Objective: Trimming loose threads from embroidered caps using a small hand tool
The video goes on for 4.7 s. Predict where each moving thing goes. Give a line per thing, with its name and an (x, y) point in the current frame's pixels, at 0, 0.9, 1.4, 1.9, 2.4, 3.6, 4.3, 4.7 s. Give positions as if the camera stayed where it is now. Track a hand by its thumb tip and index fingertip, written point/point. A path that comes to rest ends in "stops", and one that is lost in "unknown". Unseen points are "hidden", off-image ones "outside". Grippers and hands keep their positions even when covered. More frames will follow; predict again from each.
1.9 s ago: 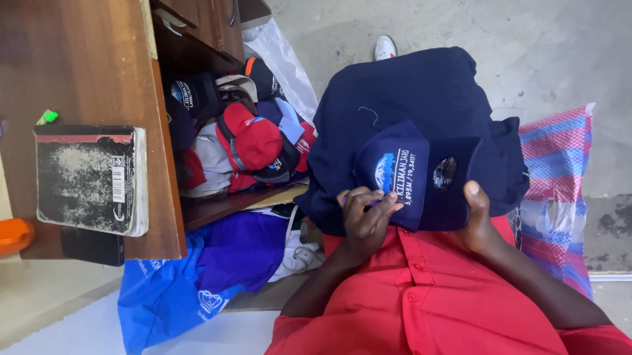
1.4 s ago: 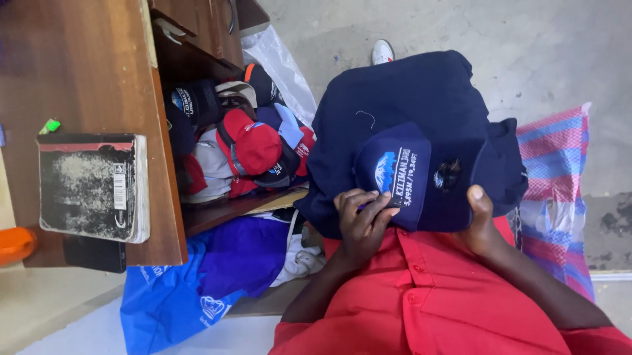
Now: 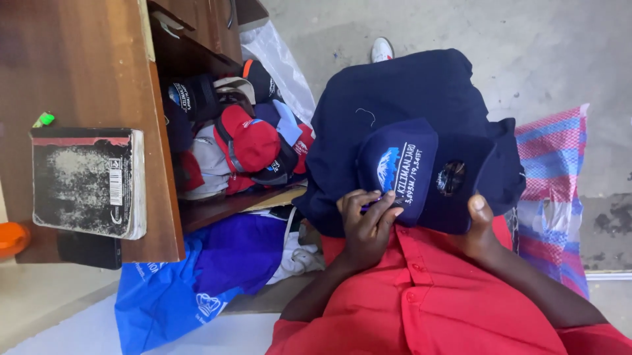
right hand: (474, 194)/(445, 183) (474, 211)/(452, 189) (467, 212)/(440, 187) (477, 207)/(456, 187) (479, 216)/(452, 186) (466, 215)/(443, 187) (470, 234)/(440, 205) (461, 228)/(430, 188)

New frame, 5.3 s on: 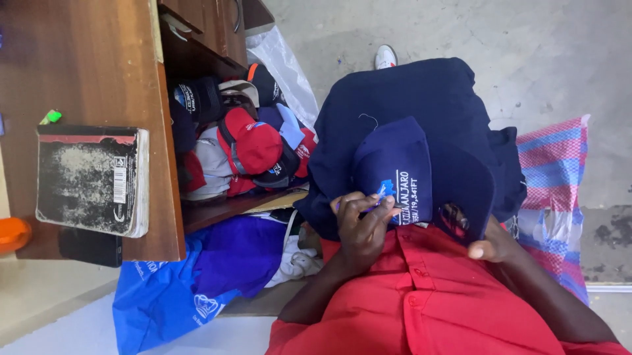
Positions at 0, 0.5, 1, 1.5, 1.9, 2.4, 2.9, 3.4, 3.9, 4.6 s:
purple thread snips: (375, 207) (371, 206) (370, 205) (373, 203) (369, 202) (370, 202) (371, 200) (371, 198) (371, 196) (366, 198)
left hand: (400, 209)/(395, 198) (399, 208)/(390, 190) (397, 207)/(388, 189) (398, 204)/(389, 188) (395, 204)/(387, 190) (396, 205)/(386, 192) (392, 202)/(385, 189) (393, 202)/(386, 188) (392, 202)/(386, 188) (389, 199)/(381, 186)
right hand: (474, 254)/(450, 203) (465, 267)/(443, 216) (462, 264)/(440, 213) (457, 263)/(437, 212) (456, 264)/(436, 213) (458, 266)/(438, 214) (458, 260)/(439, 209) (461, 258)/(442, 208) (462, 261)/(444, 210) (458, 258)/(442, 208)

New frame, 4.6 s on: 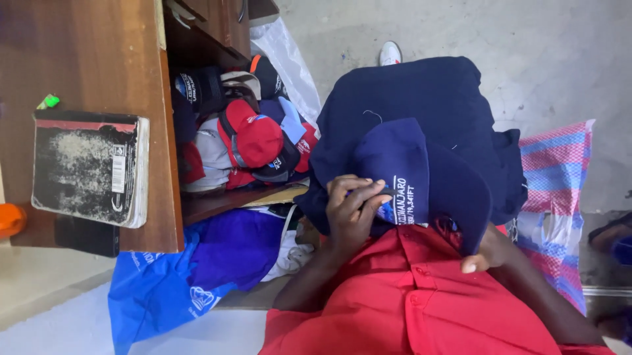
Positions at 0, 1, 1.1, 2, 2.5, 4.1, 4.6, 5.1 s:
navy Kilimanjaro cap: (420, 180) (424, 169) (424, 169) (428, 169) (420, 169) hidden hidden (446, 147)
purple thread snips: (367, 195) (372, 198) (373, 198) (374, 195) (373, 197) (150, 218) (171, 227) (171, 227)
green lighter: (48, 102) (48, 102) (48, 102) (48, 102) (48, 102) (48, 102) (48, 102) (90, 113)
left hand: (390, 197)/(383, 183) (405, 204)/(396, 184) (406, 202)/(397, 185) (408, 196)/(399, 182) (406, 198)/(398, 182) (187, 175)/(175, 176) (107, 139)/(103, 140) (89, 115)/(92, 115)

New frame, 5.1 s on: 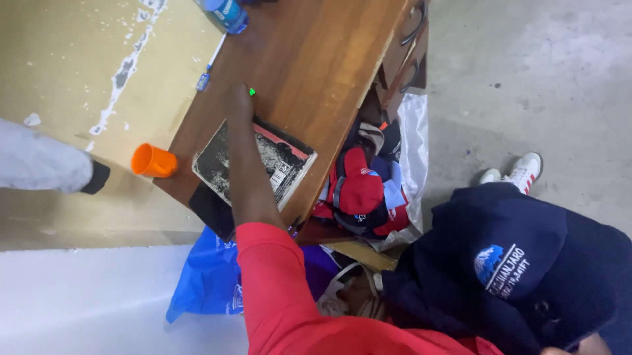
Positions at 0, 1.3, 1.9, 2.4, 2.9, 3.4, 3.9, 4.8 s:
navy Kilimanjaro cap: (528, 264) (553, 271) (572, 271) (565, 270) (583, 272) (587, 272) (585, 279) (586, 278)
green lighter: (251, 92) (517, 284) (534, 288) (528, 287) (535, 283) (531, 285) (531, 288) hidden
left hand: (246, 92)/(247, 93) (503, 270)/(507, 297) (516, 273)/(519, 300) (511, 268)/(511, 297) (516, 269)/(514, 298) (520, 272)/(515, 300) (521, 273)/(514, 299) (513, 260)/(508, 288)
right hand: (528, 349)/(545, 323) (507, 354)/(533, 324) outside (503, 343)/(519, 341) (503, 336)/(515, 331) (516, 348)/(528, 339) (522, 353)/(533, 341) outside/(534, 349)

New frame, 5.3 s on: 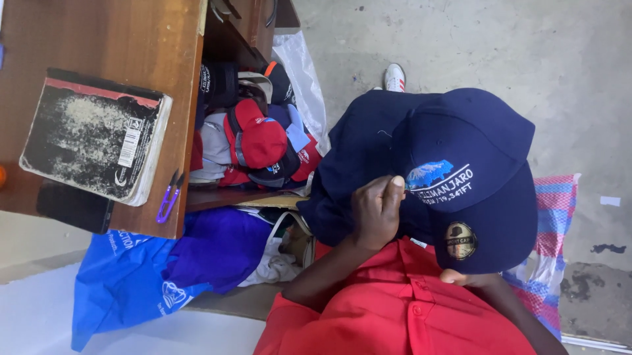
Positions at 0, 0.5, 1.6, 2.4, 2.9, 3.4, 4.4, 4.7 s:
navy Kilimanjaro cap: (466, 177) (465, 177) (457, 176) (428, 185) (421, 185) (415, 184) (263, 254) (292, 248)
green lighter: hidden (403, 187) hidden (408, 162) (405, 171) (389, 219) (265, 211) (255, 197)
left hand: (396, 177)/(401, 203) (395, 175)/(398, 202) (412, 189)/(406, 213) (423, 177)/(428, 178) (416, 170)/(426, 178) (391, 203)/(393, 214) (268, 224)/(267, 220) (255, 207)/(253, 199)
right hand: (441, 271)/(441, 250) (445, 273)/(444, 249) (455, 270)/(450, 241) (465, 273)/(458, 239) (455, 277)/(448, 240) (450, 264)/(441, 224) (399, 205)/(389, 188) (408, 200)/(398, 187)

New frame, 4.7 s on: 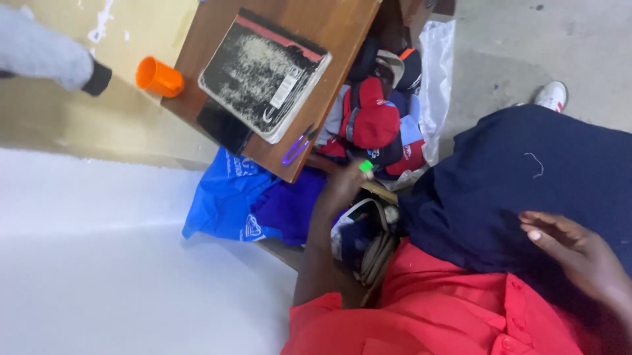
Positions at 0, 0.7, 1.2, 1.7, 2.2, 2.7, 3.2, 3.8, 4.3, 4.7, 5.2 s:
purple thread snips: (298, 146) (317, 138) (385, 143) (361, 147) (439, 156) (568, 123) (555, 195) (533, 180) (545, 186) (532, 183) (499, 172)
green lighter: (365, 169) (287, 103) stops
red Kilimanjaro cap: (374, 120) (374, 120) (387, 127) (384, 123) (476, 179) (585, 236) (606, 242) (581, 222) (580, 222) (586, 230) (580, 230)
left hand: (362, 178)/(362, 170) (327, 145)/(304, 129) (395, 140)/(386, 140) (366, 137)/(364, 145) (467, 162)/(443, 168) (573, 137)/(554, 141) (585, 214)/(572, 178) (552, 174)/(541, 181) (557, 180)/(544, 190) (551, 184)/(539, 181) (509, 167)/(505, 177)
right hand: (536, 238)/(527, 221) (532, 232)/(524, 218) (542, 241)/(532, 226) (562, 257)/(551, 242) (561, 275)/(588, 234) (620, 297)/(596, 279) (628, 302)/(584, 276) (589, 288)/(590, 289) (602, 269)/(604, 273) (621, 270)/(608, 272) (534, 175)/(512, 156)

